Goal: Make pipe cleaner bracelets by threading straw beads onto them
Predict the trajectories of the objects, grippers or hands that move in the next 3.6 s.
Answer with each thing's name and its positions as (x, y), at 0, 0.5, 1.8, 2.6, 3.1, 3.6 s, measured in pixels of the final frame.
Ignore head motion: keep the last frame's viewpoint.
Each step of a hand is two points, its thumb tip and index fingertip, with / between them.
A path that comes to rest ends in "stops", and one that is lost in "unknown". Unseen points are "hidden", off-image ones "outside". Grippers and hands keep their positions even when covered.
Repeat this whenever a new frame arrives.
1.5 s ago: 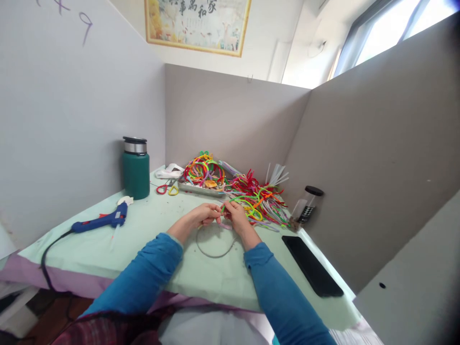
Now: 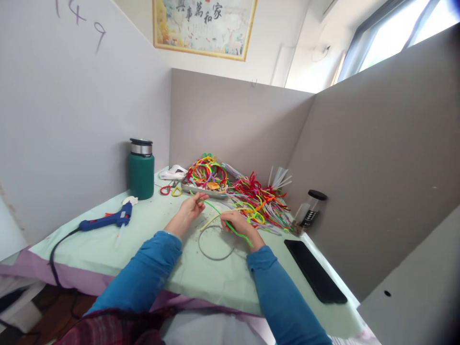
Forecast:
green pipe cleaner: (222, 219) (229, 215) (233, 206) (233, 204) (235, 200) (229, 197)
left hand: (201, 193)/(203, 193) (202, 194)/(205, 192) (206, 195)/(205, 193) (219, 221)/(223, 223) (227, 218)/(221, 226) (227, 215)/(220, 218)
right hand: (221, 218)/(226, 228) (226, 216)/(231, 223) (232, 207)/(234, 213) (229, 206)/(231, 211) (229, 206)/(231, 212) (228, 204)/(225, 209)

